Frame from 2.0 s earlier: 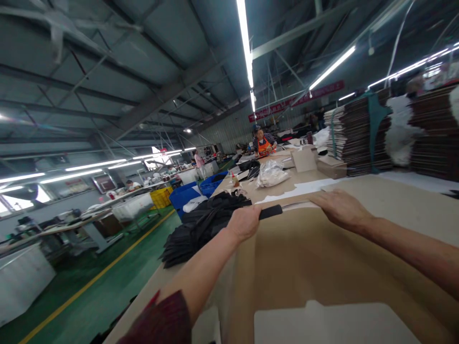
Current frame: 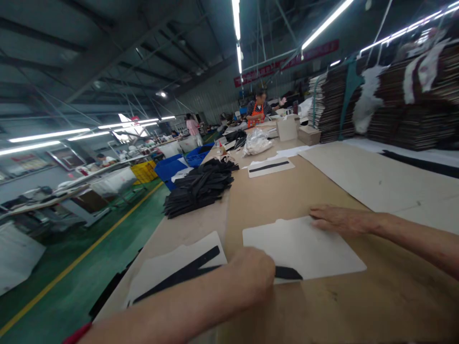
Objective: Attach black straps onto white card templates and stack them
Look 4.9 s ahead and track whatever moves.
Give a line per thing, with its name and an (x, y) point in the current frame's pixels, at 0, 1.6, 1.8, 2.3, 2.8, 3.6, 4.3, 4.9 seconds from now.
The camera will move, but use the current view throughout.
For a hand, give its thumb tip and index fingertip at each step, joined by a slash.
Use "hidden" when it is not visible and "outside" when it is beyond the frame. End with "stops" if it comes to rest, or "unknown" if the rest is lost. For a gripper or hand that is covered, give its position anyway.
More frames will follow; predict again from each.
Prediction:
bundle of black straps: (262, 273) (289, 341) (305, 332) (309, 328) (245, 312) (248, 271) stops
white card template: (301, 248) (315, 284) stops
black strap: hidden hidden hidden (332, 327) (330, 329) (306, 278) stops
left hand: (261, 283)/(265, 284) outside outside outside (268, 338)/(264, 334) (253, 282)/(254, 272) (255, 275)/(253, 271) (255, 278)/(252, 275)
right hand: (312, 223)/(310, 221) (359, 310)/(350, 315) (339, 325)/(319, 300) (335, 339)/outside (407, 306)/(399, 303) (362, 274)/(358, 276) (359, 272)/(356, 274) (361, 274)/(361, 271)

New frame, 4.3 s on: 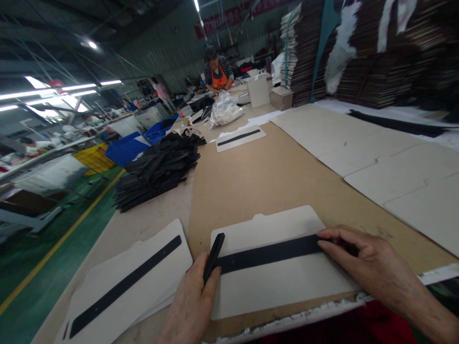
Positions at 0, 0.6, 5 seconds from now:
bundle of black straps: (214, 257) (213, 260) (214, 165)
white card template: (274, 261) (274, 261) (255, 150)
black strap: (271, 253) (273, 252) (255, 162)
left hand: (218, 264)/(218, 256) (218, 266)/(217, 261) (200, 171)/(210, 170)

